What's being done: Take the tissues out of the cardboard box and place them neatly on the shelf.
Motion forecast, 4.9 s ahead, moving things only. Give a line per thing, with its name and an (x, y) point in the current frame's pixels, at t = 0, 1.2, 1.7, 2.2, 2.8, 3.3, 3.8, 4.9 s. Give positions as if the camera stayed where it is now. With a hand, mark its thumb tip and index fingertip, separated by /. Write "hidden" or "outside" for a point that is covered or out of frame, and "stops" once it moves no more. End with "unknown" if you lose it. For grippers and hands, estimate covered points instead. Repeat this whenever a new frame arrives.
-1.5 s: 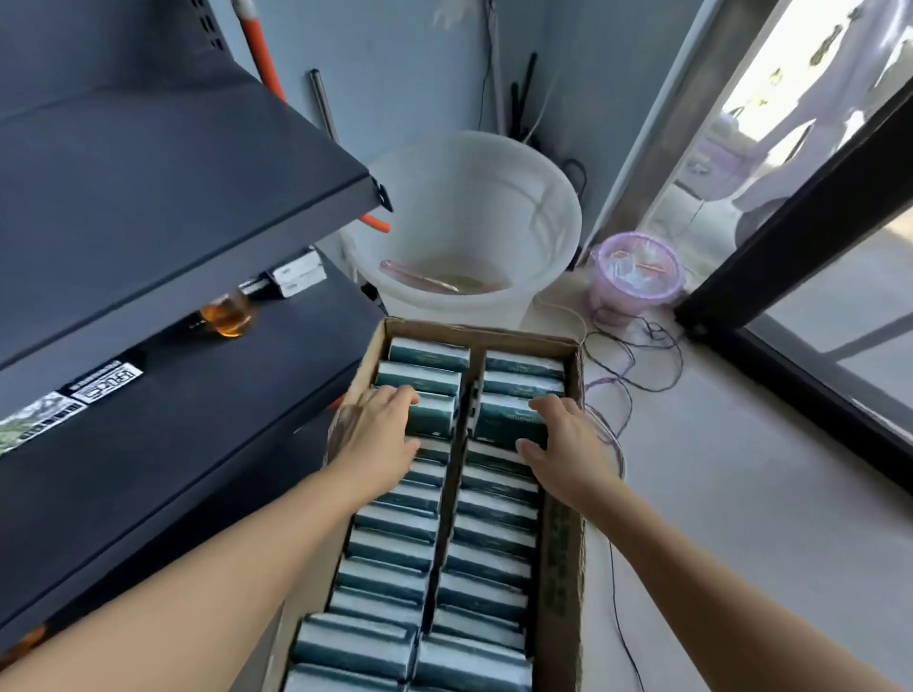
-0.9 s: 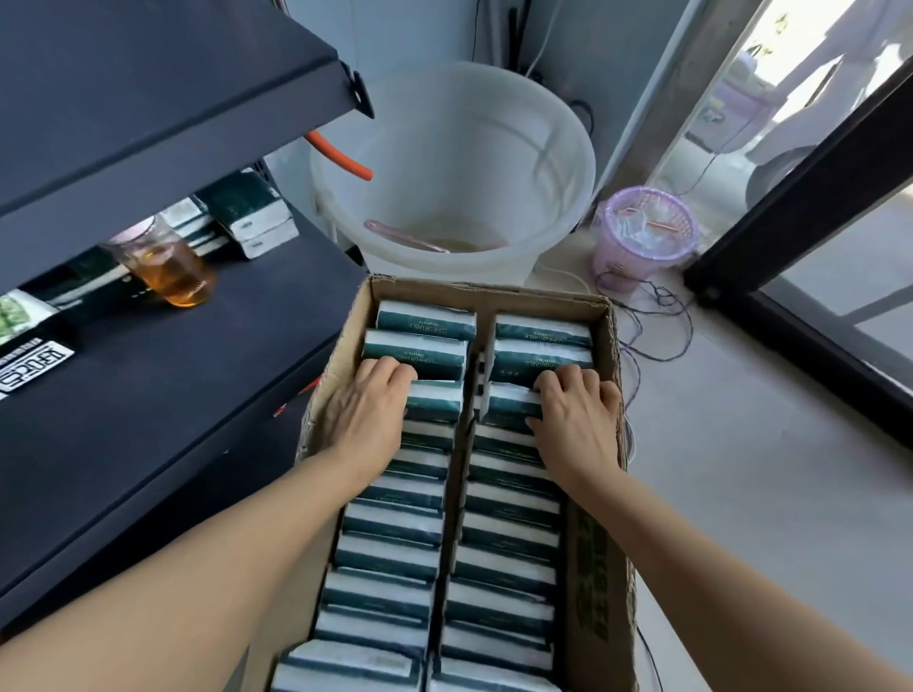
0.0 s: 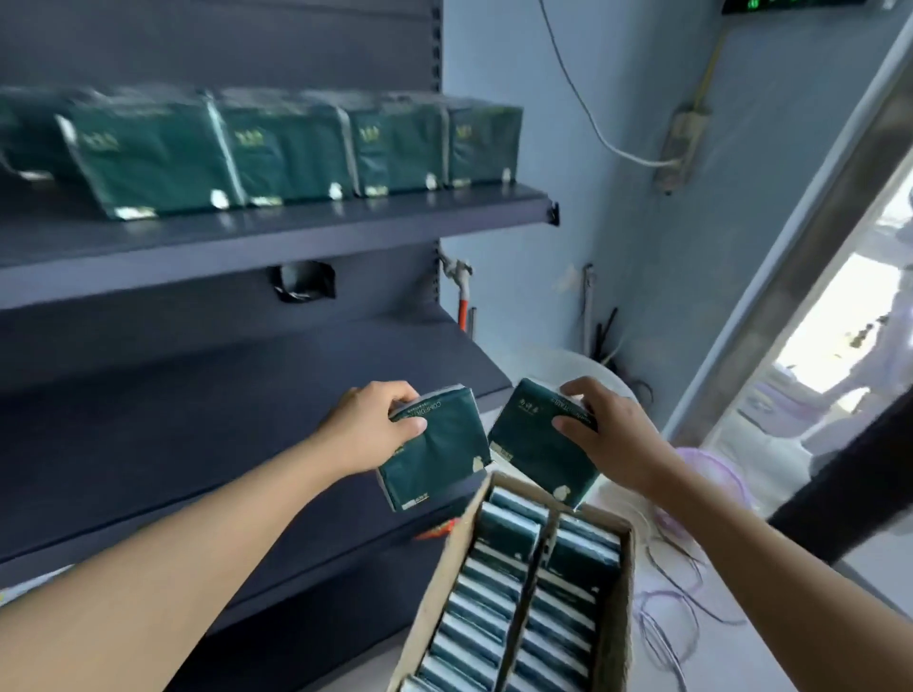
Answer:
green tissue pack: (434, 448) outside outside outside (12, 147) (89, 169) (77, 164) (16, 150)
green tissue pack: (545, 441) outside outside outside outside outside outside hidden
left hand: (422, 418)/(424, 414) outside outside outside outside (42, 156)/(11, 98) (34, 134)/outside (114, 384)/(133, 349)
right hand: (555, 416)/(560, 392) outside outside/(4, 66) (67, 140)/(65, 98) (60, 39)/(73, 4) (113, 67)/(123, 25) (113, 64)/(123, 21) (247, 398)/(266, 367)

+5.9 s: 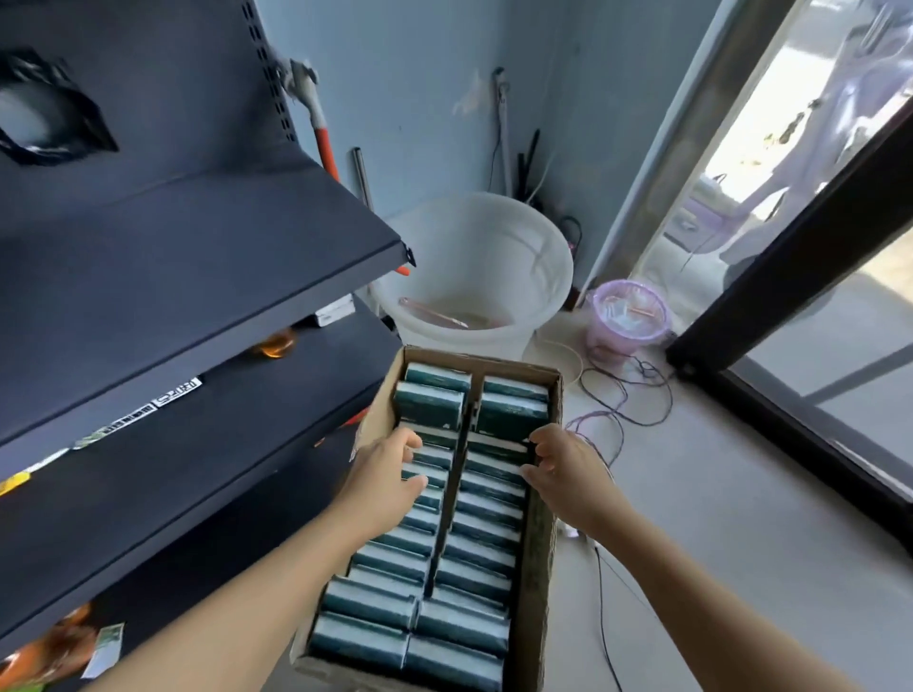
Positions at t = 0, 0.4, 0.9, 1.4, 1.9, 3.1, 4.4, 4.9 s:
green tissue pack: (429, 405) (429, 405) (434, 409) (426, 408) (234, 367) hidden hidden hidden
green tissue pack: (512, 417) (512, 417) (501, 416) (497, 412) (411, 324) hidden hidden hidden
left hand: (423, 472)/(422, 442) (429, 419)/(433, 389) (421, 404)/(437, 387) (414, 390)/(421, 378) (187, 314)/(196, 309) unknown
right hand: (521, 462)/(528, 431) (505, 420)/(516, 389) (516, 421)/(517, 398) (508, 398)/(511, 376) (430, 275)/(424, 244) unknown

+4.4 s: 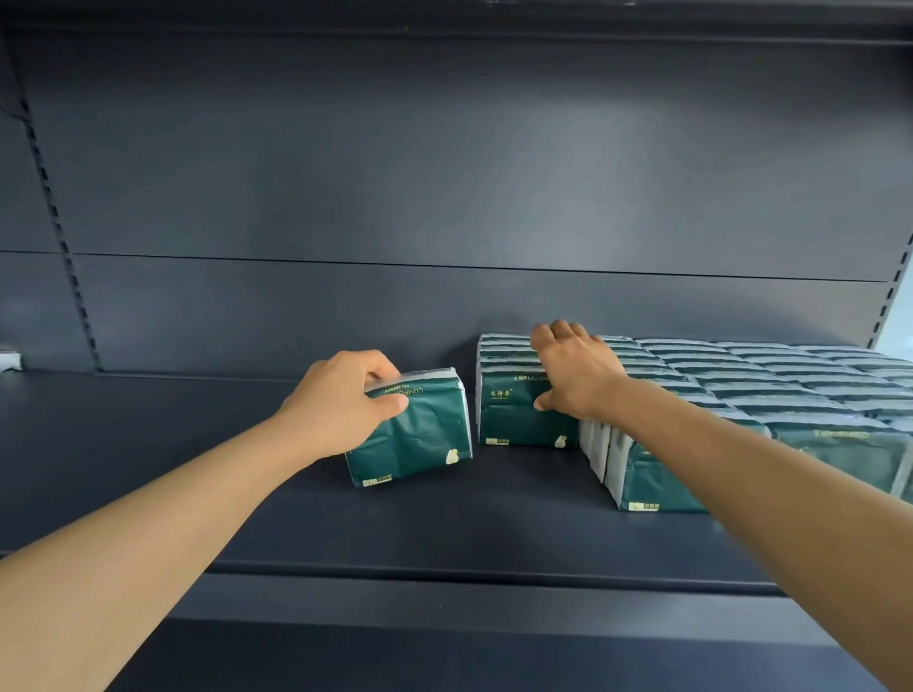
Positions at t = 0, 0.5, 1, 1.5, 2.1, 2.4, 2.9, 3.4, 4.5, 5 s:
green tissue pack: (409, 428) (492, 424) (534, 423) stops
green tissue pack: (528, 410) (579, 383) (579, 383) (579, 383) (579, 383) hidden hidden hidden hidden hidden
left hand: (404, 394)/(405, 389) (492, 388)/(489, 380) (510, 415)/(501, 351) (523, 377)/(494, 338) (511, 345)/(498, 315) (539, 395)/(538, 345) outside outside outside outside
right hand: (532, 399)/(538, 339) (582, 335)/(581, 295) (618, 350)/(621, 316) (618, 349)/(620, 315) (638, 350)/(643, 309) (727, 420)/(735, 356) outside unknown

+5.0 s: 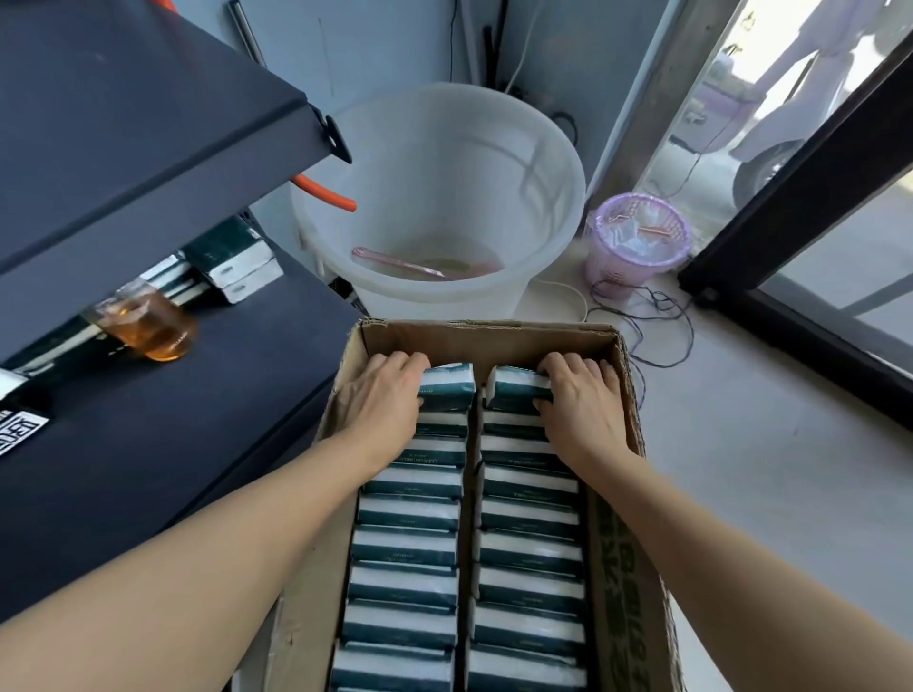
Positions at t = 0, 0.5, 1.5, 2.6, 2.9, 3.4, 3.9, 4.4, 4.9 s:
green tissue pack: (434, 387) (392, 406) hidden hidden hidden hidden hidden hidden hidden
green tissue pack: (525, 388) (576, 371) hidden hidden hidden hidden hidden hidden hidden
left hand: (419, 389)/(425, 365) (359, 355)/(359, 341) unknown
right hand: (539, 390)/(540, 365) (596, 322)/(584, 280) unknown

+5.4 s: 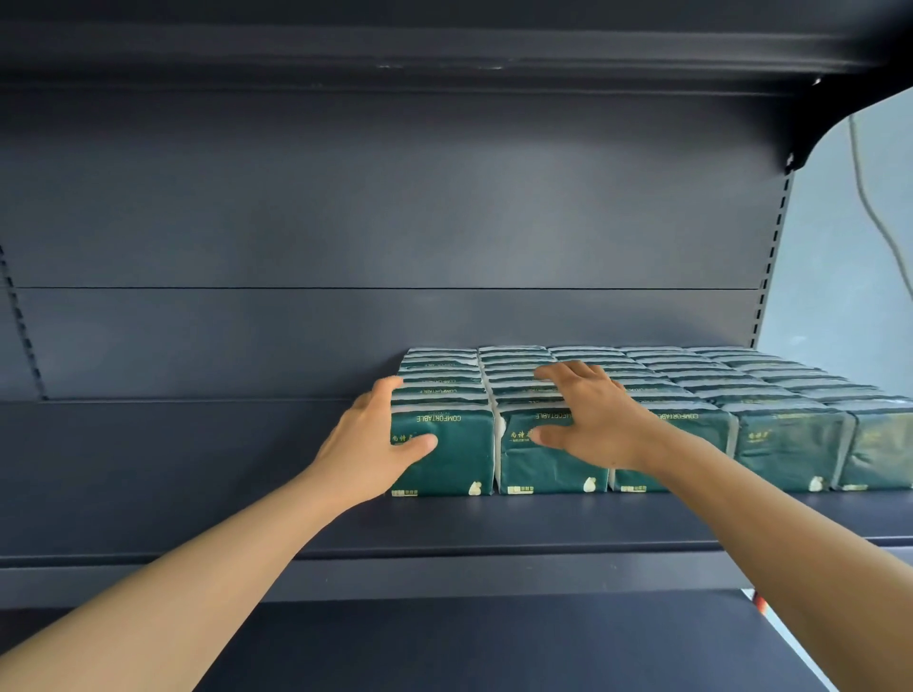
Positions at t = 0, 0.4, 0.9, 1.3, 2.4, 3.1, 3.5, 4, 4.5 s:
left hand: (431, 434)/(403, 373) (438, 406)/(427, 345) outside/(563, 690) outside outside outside outside outside (15, 531)/(29, 535)
right hand: (524, 426)/(530, 360) (532, 412)/(547, 351) outside outside outside outside outside outside (314, 457)/(329, 429)

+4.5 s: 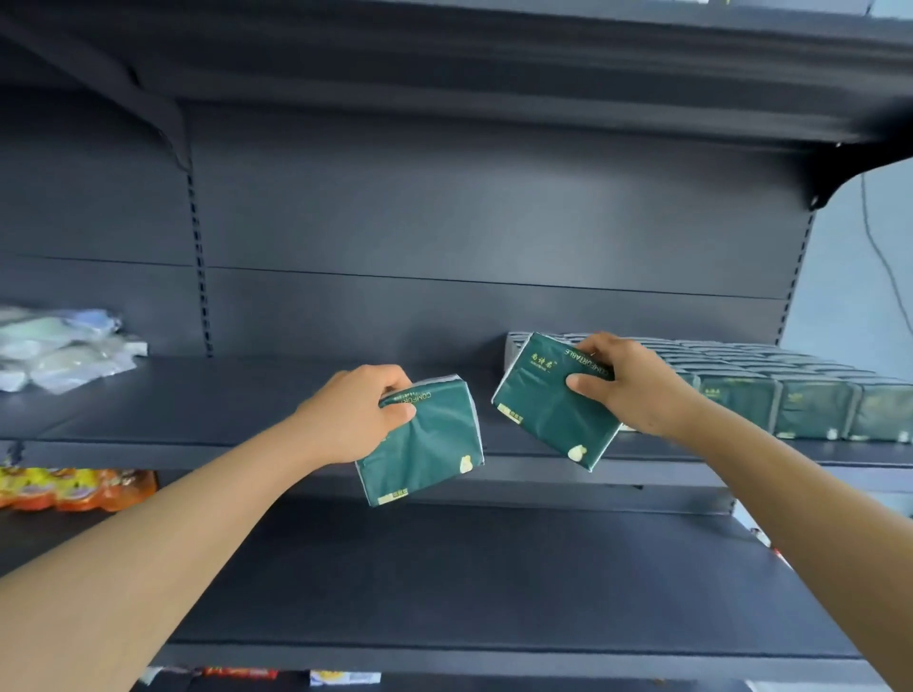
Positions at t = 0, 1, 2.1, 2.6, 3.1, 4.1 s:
green tissue pack: (421, 441) (424, 348) (466, 349) (485, 357) (484, 359) (498, 352)
green tissue pack: (558, 401) (479, 327) (505, 316) (505, 316) (505, 316) hidden
left hand: (412, 402)/(414, 407) (417, 335)/(421, 334) (463, 334)/(464, 330) (472, 356)/(466, 323) (470, 354)/(463, 321) (491, 347)/(493, 332)
right hand: (565, 374)/(565, 361) (478, 329)/(478, 320) (512, 301)/(514, 290) (535, 321)/(535, 306) (543, 328)/(541, 311) (590, 340)/(593, 320)

